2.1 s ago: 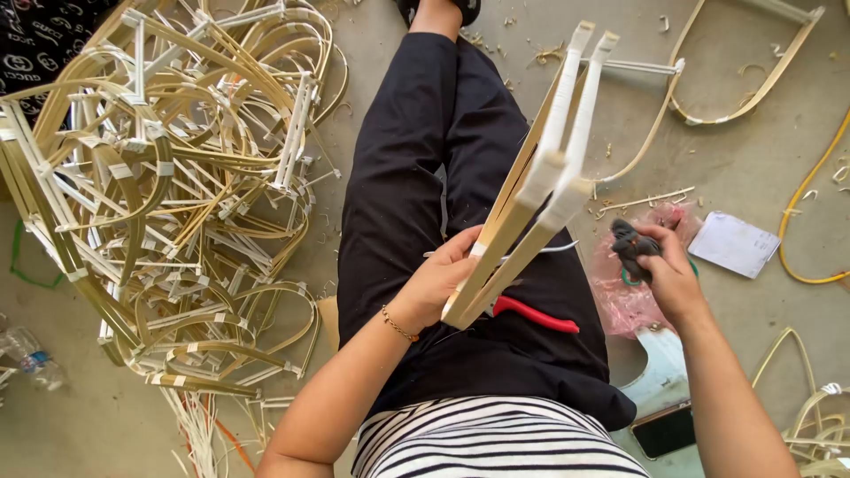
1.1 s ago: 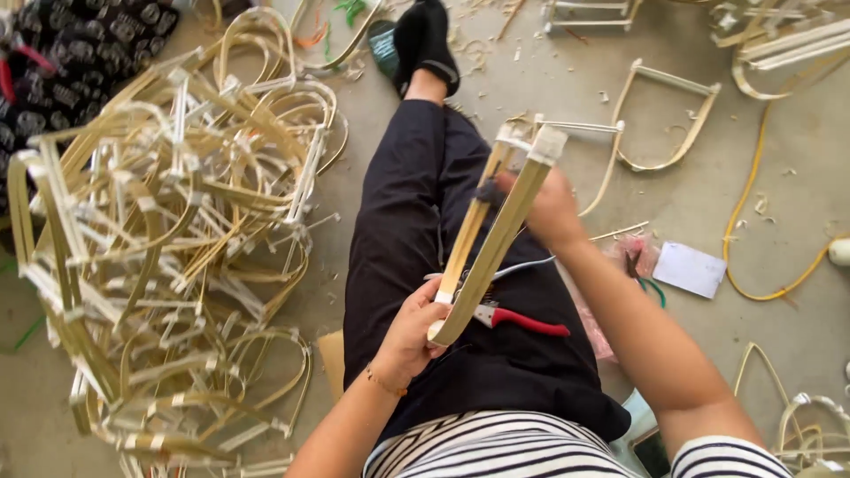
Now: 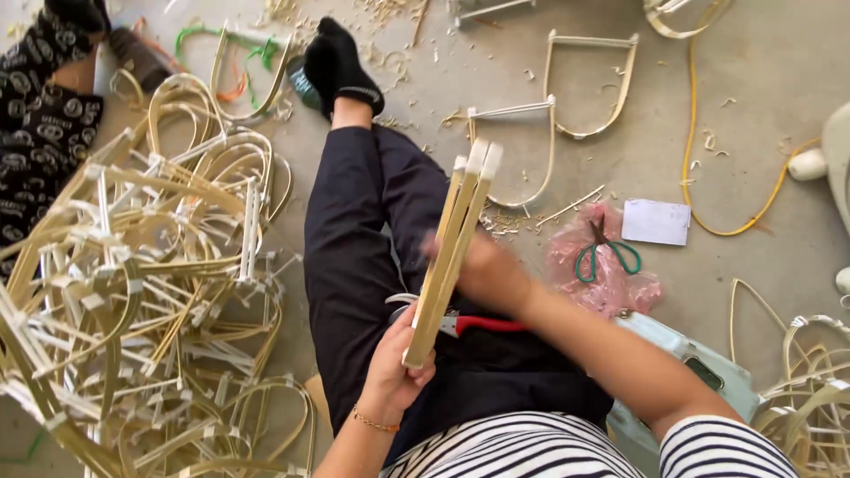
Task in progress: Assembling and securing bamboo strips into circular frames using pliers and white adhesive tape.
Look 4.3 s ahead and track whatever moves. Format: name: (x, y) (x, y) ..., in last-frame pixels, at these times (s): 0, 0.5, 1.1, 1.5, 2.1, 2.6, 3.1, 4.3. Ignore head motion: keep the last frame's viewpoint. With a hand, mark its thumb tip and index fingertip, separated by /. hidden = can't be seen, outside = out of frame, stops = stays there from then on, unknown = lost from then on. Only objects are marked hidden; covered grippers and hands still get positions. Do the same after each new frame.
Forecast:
U-shaped bamboo frame with white crossbar: (452, 252) (150, 238) hidden hidden hidden hidden hidden hidden
U-shaped bamboo frame with white crossbar: (513, 153) (513, 153) (527, 156) (500, 121) (409, 277) (403, 313) (404, 335) (330, 452)
dark gray cloth wad: hidden (546, 208) (567, 301) (567, 301) (567, 301) hidden hidden hidden
left hand: (422, 328)/(431, 297) (201, 321)/(212, 316) (363, 273)/(326, 246) (367, 269)/(334, 245) (326, 309)/(355, 327) (336, 312)/(322, 282) (325, 300)/(315, 275) (418, 420)/(423, 407)
right hand: (443, 265)/(432, 246) (542, 215)/(545, 192) (516, 228)/(516, 220) (557, 167)/(556, 156) (500, 230)/(495, 198) (468, 289)/(458, 271) (480, 368)/(470, 338) (442, 396)/(468, 402)

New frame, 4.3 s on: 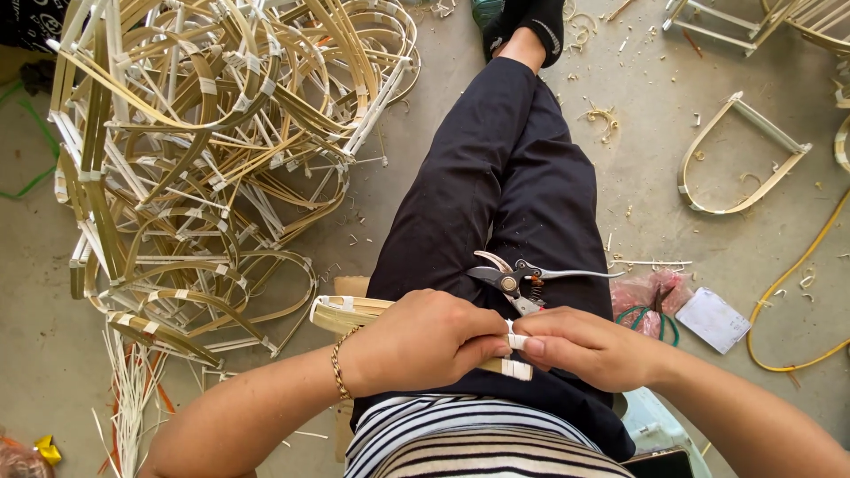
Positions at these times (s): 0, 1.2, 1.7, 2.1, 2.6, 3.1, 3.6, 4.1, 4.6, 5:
U-shaped bamboo frame with white crossbar: (418, 339) (418, 340) (452, 365) (439, 359) (443, 328) (397, 268) (508, 204) (586, 277) (630, 197) (422, 125)
red-handled pruning shears: (523, 285) (602, 296) (551, 314) (545, 313) (572, 258) (488, 315) stops
left hand: (506, 357)/(506, 347) (428, 215)/(455, 176) (490, 278)/(505, 273) (497, 283)/(515, 281) (527, 267)/(546, 260) (472, 199)/(486, 190) (398, 165)/(349, 100) (412, 253)/(411, 201) (469, 296)/(458, 232) (408, 181)/(401, 143)
right hand: (524, 346)/(537, 365) (599, 338)/(589, 316) (566, 376)/(547, 285) (558, 362)/(551, 284) (563, 304)/(567, 280) (505, 307)/(495, 268) (540, 275)/(542, 243) (573, 267)/(579, 241) (578, 239)/(569, 231) (684, 267)/(693, 254)

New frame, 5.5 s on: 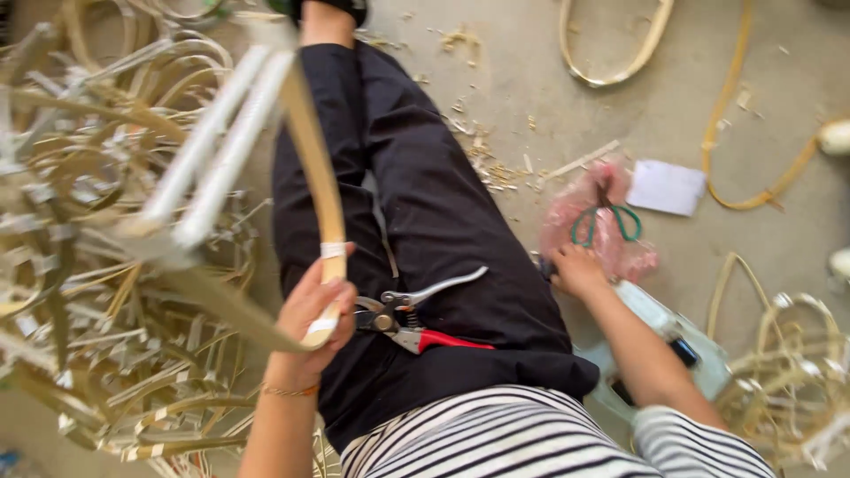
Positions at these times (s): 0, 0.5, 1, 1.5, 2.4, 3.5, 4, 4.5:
U-shaped bamboo frame with white crossbar: (246, 199) (372, 171) (436, 186) (321, 135) (340, 155) (430, 214) outside outside
dark gray cloth wad: (545, 267) (428, 239) (366, 258) (416, 234) (346, 289) (375, 212) (578, 222) (580, 249)
left hand: (332, 278)/(345, 246) (374, 283)/(377, 269) (374, 304)/(374, 264) (281, 280)/(272, 255) (341, 311)/(316, 323) (378, 307)/(383, 270) (10, 392)/outside outside
right hand: (554, 278)/(551, 257) (439, 255)/(433, 233) (371, 253)/(370, 211) (449, 203)/(420, 198) (376, 275)/(361, 243) (389, 208)/(392, 191) (577, 222)/(591, 196) (559, 205)/(565, 194)

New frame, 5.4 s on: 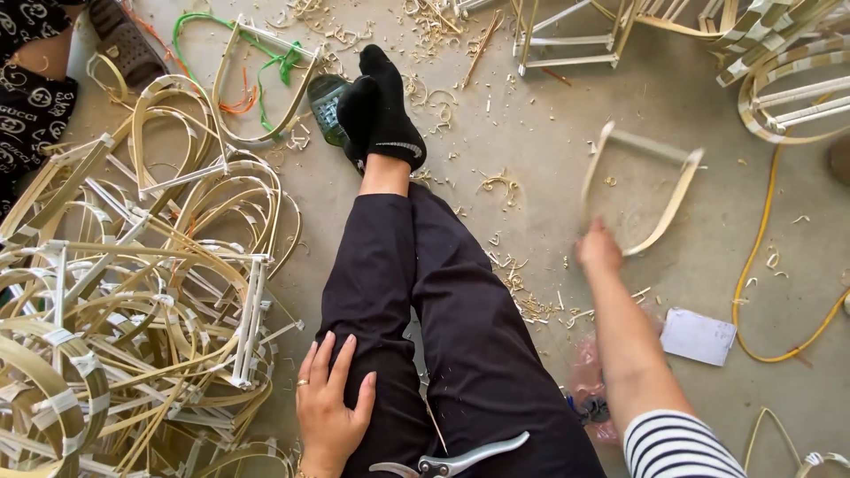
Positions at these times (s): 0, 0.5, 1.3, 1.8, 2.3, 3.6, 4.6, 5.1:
left hand: (369, 374)/(351, 339) (366, 379)/(341, 349) outside/(309, 448) outside/(329, 438) (375, 470)/(372, 424) outside (301, 476)/(302, 440) (308, 471)/(315, 442)
right hand: (575, 239)/(597, 219) (552, 322)/(537, 327) outside outside outside (474, 453)/(458, 433) outside outside

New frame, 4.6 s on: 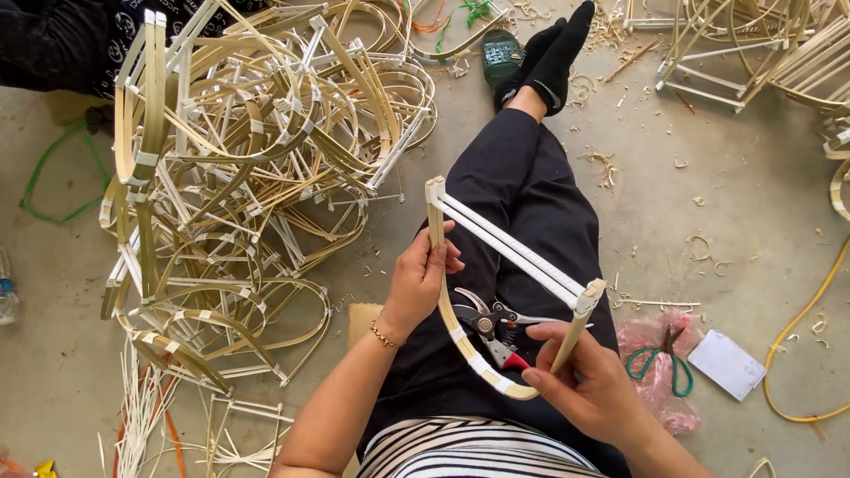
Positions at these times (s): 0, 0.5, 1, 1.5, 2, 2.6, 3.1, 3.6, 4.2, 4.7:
U-shaped bamboo frame with white crossbar: (507, 292) (504, 294) (508, 298) (505, 299) (545, 226) (513, 197) (552, 208) (551, 222) (586, 263) (585, 270)
dark gray cloth wad: hidden hidden hidden hidden hidden (605, 382) (667, 274) (560, 278) (604, 197) (559, 241)
left hand: (444, 244)/(452, 224) (445, 248)/(455, 234) (447, 242)/(460, 247) (431, 237)/(463, 247) (485, 281)/(489, 260) (507, 269)/(512, 250) (528, 271)/(540, 255) (510, 284)/(523, 268) (506, 306)/(520, 282) (506, 312)/(524, 286)
right hand: (531, 374)/(535, 331) (524, 377)/(528, 336) (521, 379)/(525, 336) (518, 374)/(521, 329) (634, 314)/(631, 266) (619, 390)/(618, 374) (653, 286)/(668, 266) (576, 277)/(580, 263) (569, 208)/(629, 174) (554, 230)/(570, 215)

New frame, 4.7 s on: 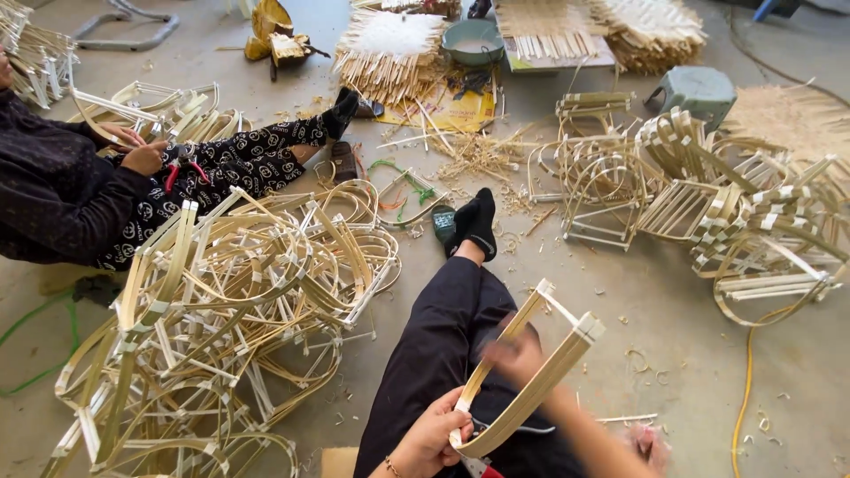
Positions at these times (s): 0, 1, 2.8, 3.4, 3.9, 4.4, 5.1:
U-shaped bamboo frame with white crossbar: (525, 368) (551, 365) (50, 369) hidden hidden hidden hidden
dark gray cloth wad: (502, 351) (494, 374) hidden hidden hidden hidden hidden
tangled bunch of bamboo frames: hidden hidden hidden hidden (320, 246) (255, 244) (55, 350)
left hand: (467, 417)/(479, 391) (486, 412)/(493, 389) (98, 440)/(79, 448) (194, 402)/(179, 393) (368, 271)/(361, 262) (283, 311)/(281, 311) (161, 390)/(160, 388)
right hand: (495, 340)/(507, 329) (497, 362)/(503, 344) unknown

